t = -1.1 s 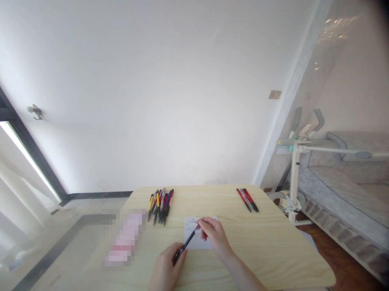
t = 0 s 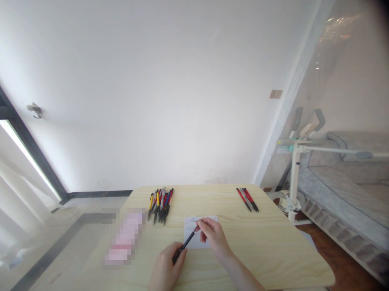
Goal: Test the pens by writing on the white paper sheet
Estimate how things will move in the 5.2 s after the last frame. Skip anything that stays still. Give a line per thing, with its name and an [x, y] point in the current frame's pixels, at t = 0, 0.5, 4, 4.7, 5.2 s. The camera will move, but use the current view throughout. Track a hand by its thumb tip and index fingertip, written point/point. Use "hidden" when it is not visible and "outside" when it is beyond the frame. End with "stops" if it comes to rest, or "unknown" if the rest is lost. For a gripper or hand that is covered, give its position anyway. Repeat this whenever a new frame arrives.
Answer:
right hand: [200, 221]/[196, 226] [199, 222]/[196, 228] [192, 248]/[190, 244] [191, 249]/[188, 244] [190, 251]/[186, 247]

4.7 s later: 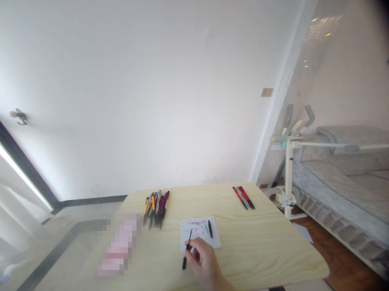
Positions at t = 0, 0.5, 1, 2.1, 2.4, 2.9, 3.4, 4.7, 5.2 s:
black pen barrel with refill: [186, 253] [186, 253] [186, 255] [182, 261] [183, 259] [184, 261] stops
right hand: [187, 253]/[184, 248] [186, 255]/[182, 251] [189, 254]/[184, 252] [191, 249]/[188, 253] [198, 238]/[195, 238] [211, 222]/[210, 223] [208, 222]/[208, 223] [206, 224]/[206, 223] [206, 224]/[205, 222]

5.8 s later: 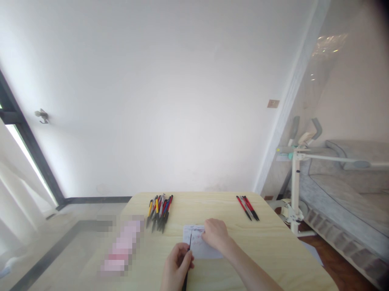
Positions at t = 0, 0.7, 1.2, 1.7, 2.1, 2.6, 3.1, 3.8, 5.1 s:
right hand: [207, 232]/[207, 230] [205, 233]/[204, 234] [204, 232]/[203, 233] [202, 226]/[201, 228] [199, 224]/[198, 226] [198, 225]/[197, 227] [199, 225]/[197, 227] [197, 227]/[196, 230] [195, 231]/[195, 234]

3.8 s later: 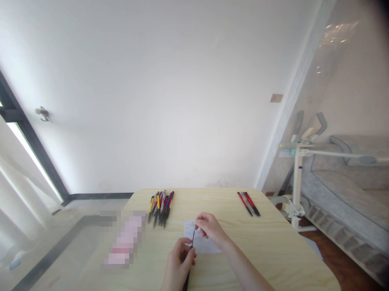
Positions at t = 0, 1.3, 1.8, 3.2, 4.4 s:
right hand: [198, 223]/[197, 225] [196, 226]/[196, 229] [196, 229]/[195, 232] [196, 237]/[196, 239] [219, 231]/[209, 233]

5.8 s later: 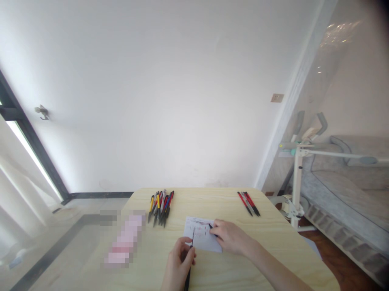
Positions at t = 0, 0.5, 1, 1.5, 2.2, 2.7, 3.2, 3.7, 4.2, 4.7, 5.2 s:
black pen grip tip section: [213, 230] [213, 231] [212, 231] [212, 231] [212, 233] [213, 233] [213, 227] [207, 224] [200, 222] [198, 217] [196, 218]
right hand: [217, 238]/[215, 240] [217, 235]/[209, 231] [217, 234]/[208, 232] [218, 234]/[210, 233] [217, 237]/[213, 234] [218, 236]/[213, 237] [218, 231]/[214, 229] [211, 223]/[210, 221] [203, 215]/[204, 219] [199, 209]/[200, 214] [197, 210]/[197, 215]

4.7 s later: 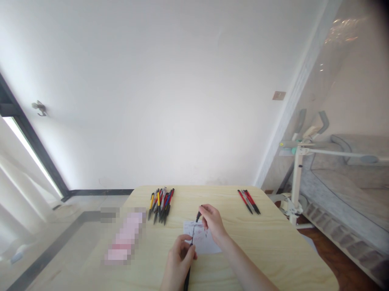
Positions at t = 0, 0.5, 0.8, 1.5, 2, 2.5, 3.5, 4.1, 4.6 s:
black pen grip tip section: [199, 215] [197, 216] [197, 218] [196, 219] [196, 218] [196, 219] [196, 218] [196, 221] [195, 225]
right hand: [200, 207]/[201, 212] [198, 208]/[198, 213] [197, 208]/[198, 214] [196, 209]/[197, 214] [196, 209]/[197, 215] [197, 210]/[197, 215] [197, 210]/[197, 214] [196, 211]/[197, 216] [195, 214]/[197, 219]

